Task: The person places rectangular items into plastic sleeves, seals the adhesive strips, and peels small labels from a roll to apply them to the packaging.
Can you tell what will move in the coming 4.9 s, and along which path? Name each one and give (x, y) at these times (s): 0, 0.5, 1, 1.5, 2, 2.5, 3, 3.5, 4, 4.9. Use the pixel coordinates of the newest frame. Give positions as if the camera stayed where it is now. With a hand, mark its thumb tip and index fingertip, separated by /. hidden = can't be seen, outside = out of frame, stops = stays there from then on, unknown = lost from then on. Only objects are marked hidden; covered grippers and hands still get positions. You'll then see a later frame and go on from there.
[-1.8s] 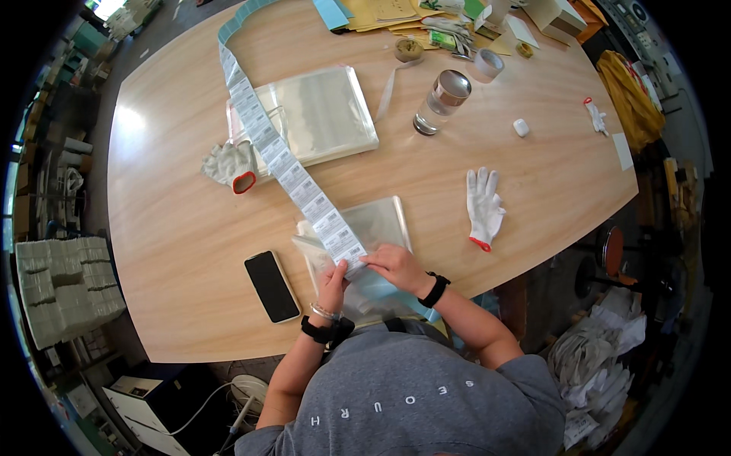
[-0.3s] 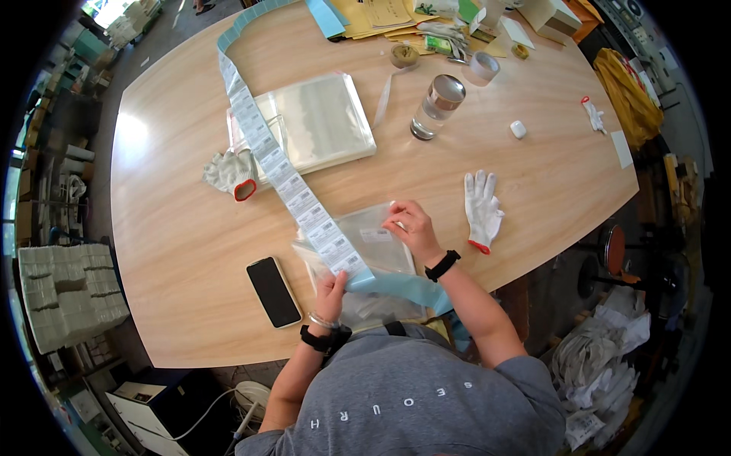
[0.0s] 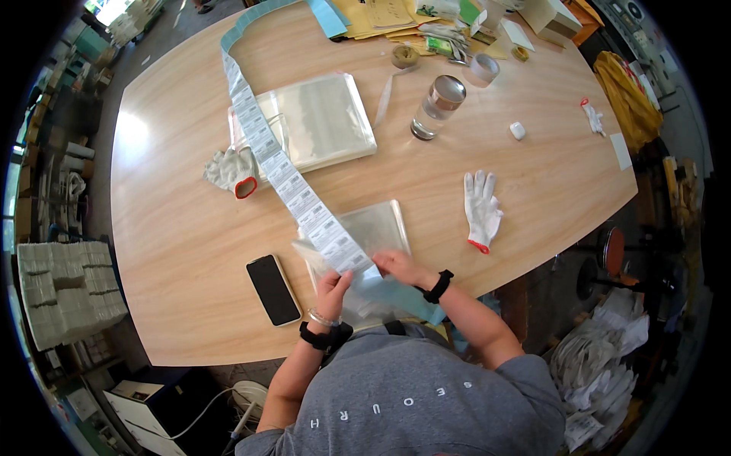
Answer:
long blue-backed label strip: (282, 174) (291, 171) (286, 174) (286, 175) (286, 175) (288, 174) (299, 175) (297, 178) (291, 176) (290, 177)
small white barcode label: hidden (360, 268) (380, 228) (376, 228) (371, 229) (376, 228) hidden hidden hidden hidden
small white barcode label: hidden hidden hidden hidden hidden hidden hidden (361, 276) (379, 228) (373, 236)
right hand: (374, 273)/(376, 274) (378, 276)/(369, 271) (392, 220)/(390, 218) (376, 228)/(387, 196) (371, 235)/(373, 205) (389, 210)/(390, 206) (377, 271)/(375, 272) (375, 277)/(372, 268) (388, 221)/(388, 218) (386, 233)/(384, 230)

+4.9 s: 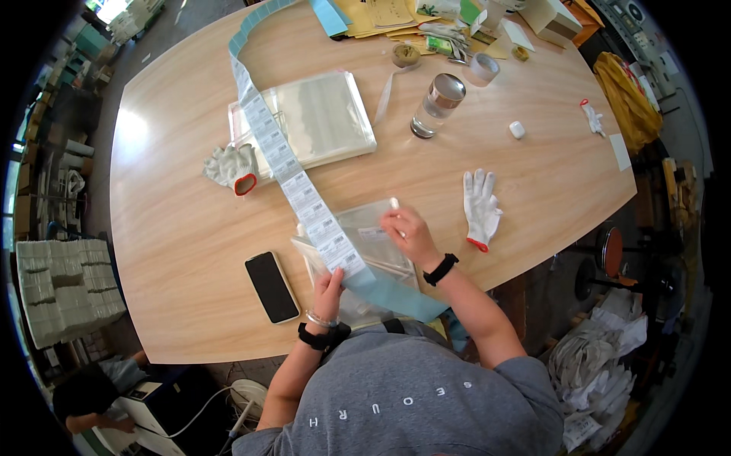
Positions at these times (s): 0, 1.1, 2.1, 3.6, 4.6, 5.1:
small white barcode label: hidden hidden hidden hidden (357, 261) (379, 267)
right hand: (385, 231)/(384, 228) (388, 222)/(386, 221) (385, 232)/(382, 229) (384, 211)/(391, 206) (373, 262)/(368, 252) (392, 259)/(389, 256)

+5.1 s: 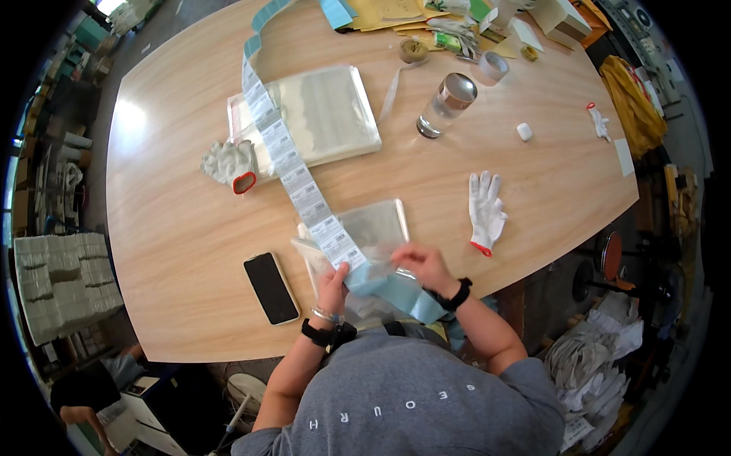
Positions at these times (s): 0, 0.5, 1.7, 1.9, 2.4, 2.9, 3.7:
small white barcode label: (382, 270) (377, 228) hidden hidden hidden hidden hidden
small white barcode label: hidden hidden hidden hidden (356, 268) (381, 233) (376, 227)
right hand: (395, 263)/(391, 260) (385, 224)/(387, 218) (383, 269)/(383, 268) (378, 290)/(376, 286) (375, 272)/(365, 261) (397, 231)/(393, 227) (390, 208)/(395, 206)

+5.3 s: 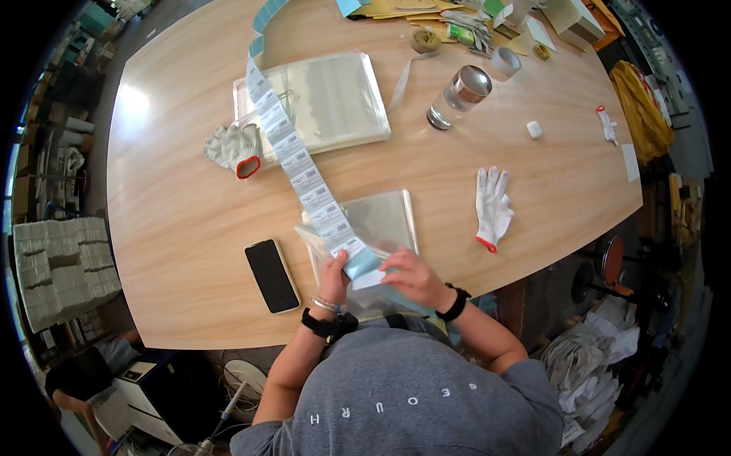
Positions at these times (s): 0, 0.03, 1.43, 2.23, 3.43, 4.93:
long blue-backed label strip: (295, 160) (296, 159) (317, 161) (290, 165) stops
small white barcode label: hidden hidden hidden (368, 276) (382, 219) hidden
left hand: (343, 251)/(353, 249) (342, 251)/(352, 248) (349, 266)/(360, 261) (343, 249)/(352, 246) stops
right hand: (393, 269)/(389, 264) (397, 267)/(394, 261) (387, 256)/(389, 255) (389, 278)/(381, 274) (400, 204)/(401, 200) (406, 224)/(405, 221)

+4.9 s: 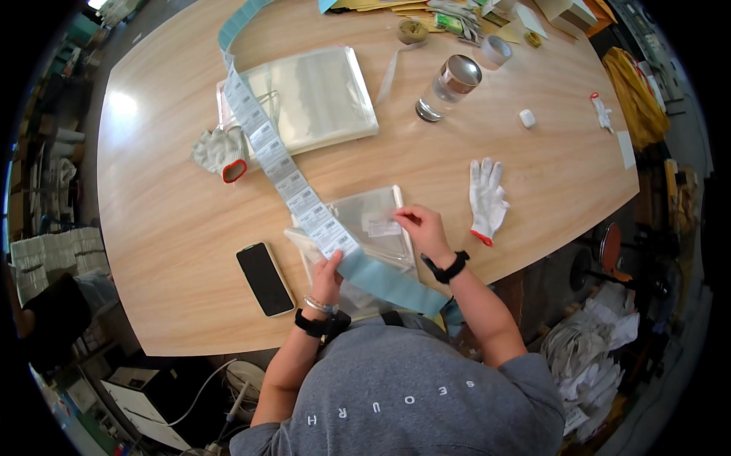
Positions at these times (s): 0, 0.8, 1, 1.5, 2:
small white barcode label: (384, 227) (373, 216) (373, 216) hidden hidden
left hand: (337, 250)/(345, 248) (338, 255)/(346, 257) (337, 257)/(345, 254) (356, 261)/(360, 253) (340, 248)/(347, 244)
right hand: (398, 221)/(397, 218) (390, 198)/(392, 194) (391, 200)/(392, 196) (372, 251)/(365, 238) (377, 269)/(369, 263)

